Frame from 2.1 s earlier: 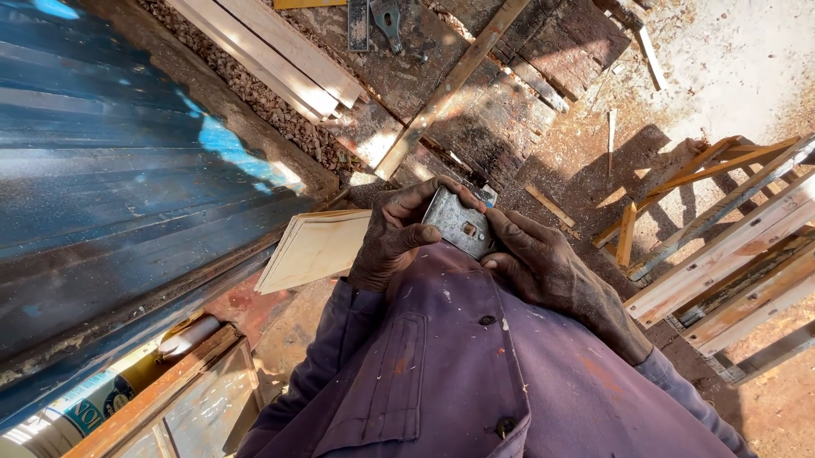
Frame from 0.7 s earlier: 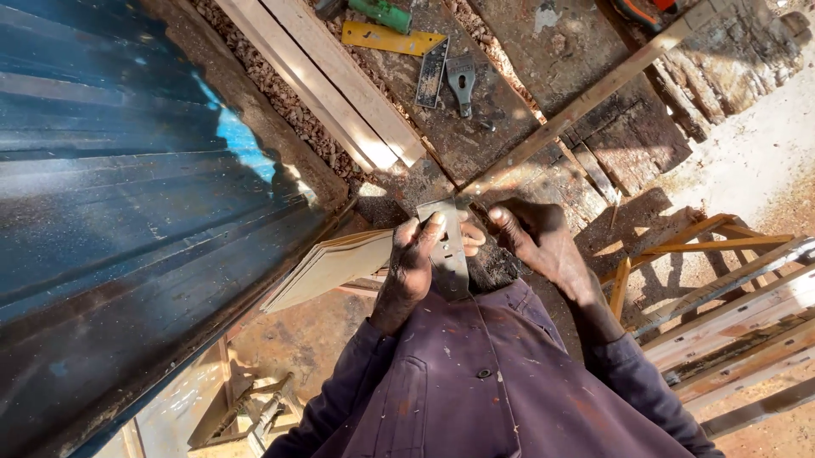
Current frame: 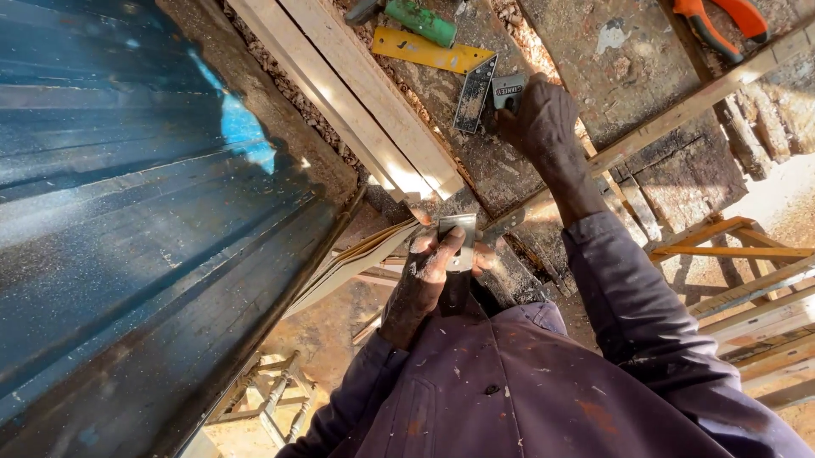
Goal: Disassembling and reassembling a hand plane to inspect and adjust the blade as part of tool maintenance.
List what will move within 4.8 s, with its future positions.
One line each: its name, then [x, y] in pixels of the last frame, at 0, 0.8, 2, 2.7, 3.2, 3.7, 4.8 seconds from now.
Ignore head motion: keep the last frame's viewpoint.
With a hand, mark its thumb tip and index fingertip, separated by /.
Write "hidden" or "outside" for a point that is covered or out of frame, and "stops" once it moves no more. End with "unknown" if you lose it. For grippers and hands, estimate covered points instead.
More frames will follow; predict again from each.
slotted steel plane blade with chipbreaker: [457, 247] [496, 300] [518, 304] [537, 310] [558, 270] [546, 242] [562, 222]
metal lever cap: [509, 94] [637, 255] [615, 421] [661, 382] [637, 299] [592, 263] [552, 254]
left hand: [464, 233]/[481, 240] [489, 266]/[525, 268] [497, 255]/[521, 248] [517, 254]/[560, 283] [571, 232]/[594, 253] [565, 251]/[549, 247] [550, 219]/[552, 217]
right hand: [512, 111]/[523, 107] [637, 257]/[623, 262] [602, 408]/[605, 401] [643, 374]/[629, 380] [633, 306]/[649, 320] [601, 267]/[613, 279] [567, 256]/[582, 272]

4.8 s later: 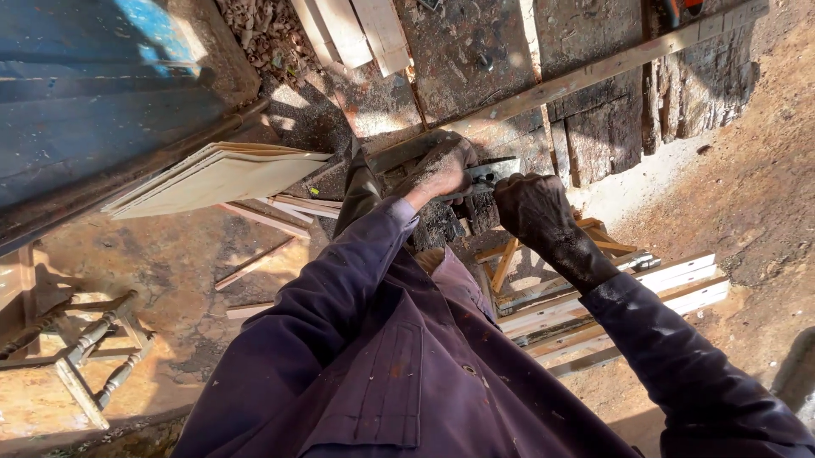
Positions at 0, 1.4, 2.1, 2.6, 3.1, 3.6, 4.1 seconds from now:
slotted steel plane blade with chipbreaker: [486, 176] [497, 179] [488, 164] [488, 167] [552, 150] [558, 216] [557, 213]
metal lever cap: [494, 182] [500, 187] [505, 184] [537, 232] [548, 246] [558, 260] [552, 255]
left hand: [477, 170]/[479, 170] [474, 189]/[472, 183] [479, 158]/[479, 151] [487, 181]/[477, 161] [534, 148]/[526, 136] outside outside
right hand: [505, 190]/[516, 208] [502, 206]/[512, 214] [515, 197]/[518, 208] [497, 231]/[516, 236] [507, 193]/[515, 190] [517, 257]/[533, 249] [521, 241]/[524, 245]

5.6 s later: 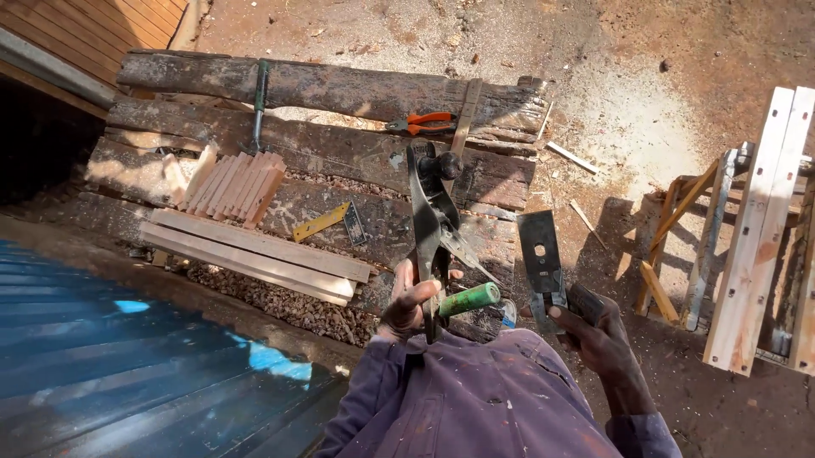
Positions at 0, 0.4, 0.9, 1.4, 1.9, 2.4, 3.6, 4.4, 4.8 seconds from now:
slotted steel plane blade with chipbreaker: [542, 267] [499, 273] [482, 297] [476, 301] [475, 305] [472, 299] [478, 301] stops
metal lever cap: [586, 303] [551, 298] [525, 305] [514, 315] [515, 314] [516, 327] [528, 328] stops
black hand plane body with green handle: [433, 235] [446, 245] [461, 257] [462, 257] [459, 262] [458, 260] [465, 263] stops
left hand: [434, 284]/[425, 258] [456, 251]/[454, 237] [451, 272]/[454, 263] [476, 256]/[488, 254] [467, 262]/[489, 255] [476, 268]/[484, 254] [495, 276]/[482, 265] [490, 266]/[489, 257] [494, 277]/[483, 268]
right hand: [551, 311]/[563, 322] [521, 307]/[526, 319] [498, 312]/[506, 325] [482, 320]/[500, 344] [486, 327]/[509, 346] [490, 355]/[497, 348] [500, 348]/[504, 341] stops

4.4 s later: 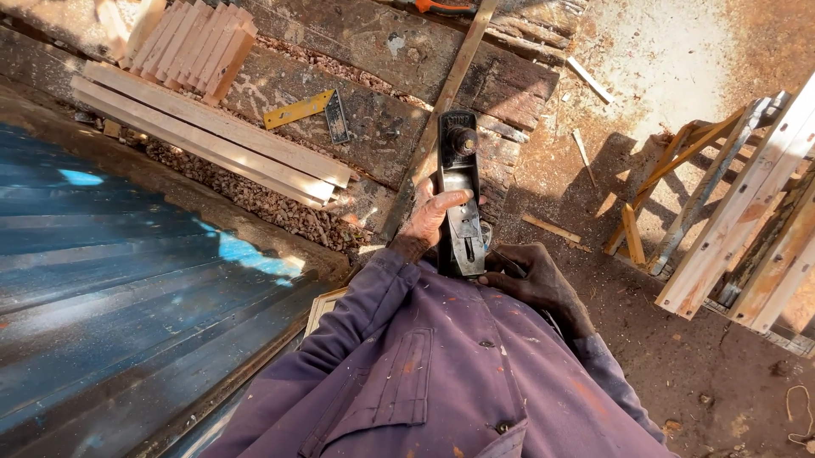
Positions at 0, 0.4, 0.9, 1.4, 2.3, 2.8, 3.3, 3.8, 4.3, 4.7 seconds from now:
slotted steel plane blade with chipbreaker: [465, 228] [467, 229] [463, 233] [465, 241] [459, 235] [461, 240] [466, 255] [432, 279] [418, 241] [428, 217]
metal lever cap: [509, 266] [509, 265] [537, 234] [464, 224] [456, 213] [456, 216] [462, 225] [420, 247] [414, 223] [423, 191]
black hand plane body with green handle: [458, 186] [459, 188] [456, 190] [461, 190] [455, 188] [458, 192] [459, 204] [414, 237] [409, 206] [418, 170]
small dark screw: hidden hidden hidden hidden [389, 133] [389, 133] [389, 133] [403, 133] [420, 133] [467, 161]
left hand: [488, 193]/[488, 182] [487, 204]/[475, 192] [476, 182]/[467, 170] [457, 202]/[468, 201] [442, 200]/[455, 193] [454, 213]/[456, 203] [460, 219]/[461, 218] [415, 253]/[423, 241] [403, 208]/[415, 191] [423, 171]/[423, 159]
right hand: [475, 282]/[482, 276] [477, 283]/[485, 275] [534, 250]/[520, 250] [463, 217]/[464, 251] [454, 246]/[479, 256] [446, 244]/[472, 251] [458, 202]/[469, 211] [398, 142]/[400, 143] [419, 133]/[417, 136] [468, 170]/[460, 164]

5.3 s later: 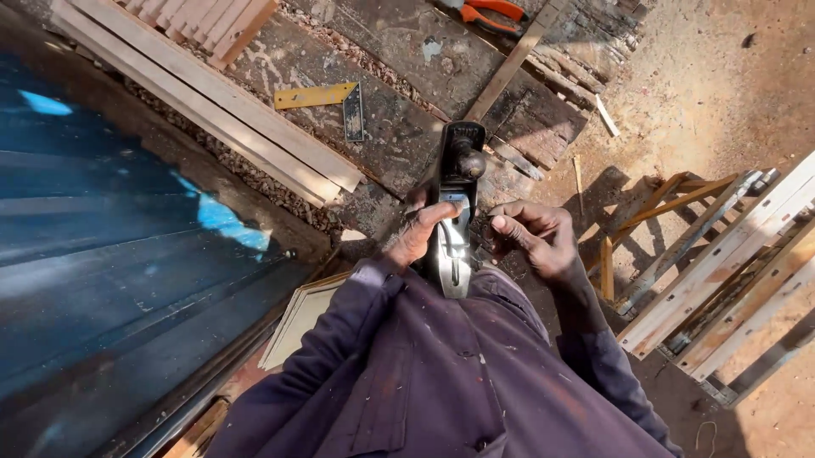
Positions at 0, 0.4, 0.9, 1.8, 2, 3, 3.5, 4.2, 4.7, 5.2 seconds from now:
small dark screw: [492, 219] [461, 225] [462, 221] [449, 219] [453, 227] [466, 226] [450, 230] [452, 218] [468, 215] [449, 221]
left hand: [468, 213]/[472, 210] [462, 216]/[460, 203] [466, 210]/[460, 198] [457, 199]/[470, 191] [449, 192]/[462, 190] [474, 216]/[475, 204] [468, 215]/[467, 199] [446, 196]/[457, 180] [447, 196]/[460, 179] [438, 194]/[454, 177]
right hand: [496, 221]/[494, 221] [465, 223]/[470, 225] [462, 218]/[468, 223] [450, 209]/[464, 224] [466, 213]/[473, 233] [458, 245]/[473, 245] [467, 224]/[468, 223] [451, 219]/[481, 245] [492, 227]/[503, 228] [464, 213]/[481, 217]

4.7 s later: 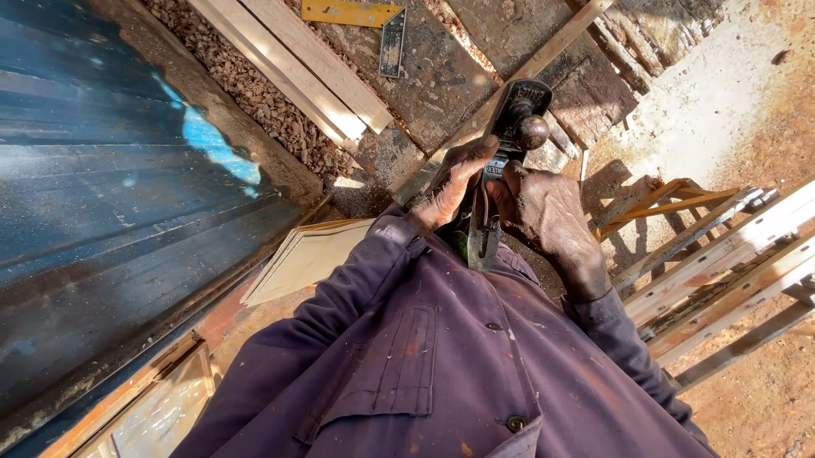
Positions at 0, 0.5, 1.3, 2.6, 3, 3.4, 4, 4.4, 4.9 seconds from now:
black hand plane body with green handle: [502, 159] [494, 159] [503, 158] [496, 159] [499, 160] [498, 163] [489, 164] stops
small dark screw: [494, 183] [488, 186] [493, 184] [487, 190] [491, 191] [492, 192] [490, 206] stops
left hand: [478, 159]/[493, 143] [468, 155]/[487, 139] [470, 155]/[486, 142] [449, 158]/[473, 141] [456, 157]/[476, 145] [466, 162]/[481, 141] [475, 180]/[484, 176] [475, 186]/[480, 182] [487, 188]/[481, 177]
right hand: [516, 200]/[525, 203] [505, 180]/[519, 188] [491, 187]/[514, 198] [484, 212]/[499, 197] [486, 193]/[507, 204] [490, 199]/[511, 201] [477, 226]/[504, 226] [469, 221]/[495, 223] [474, 215]/[496, 220]

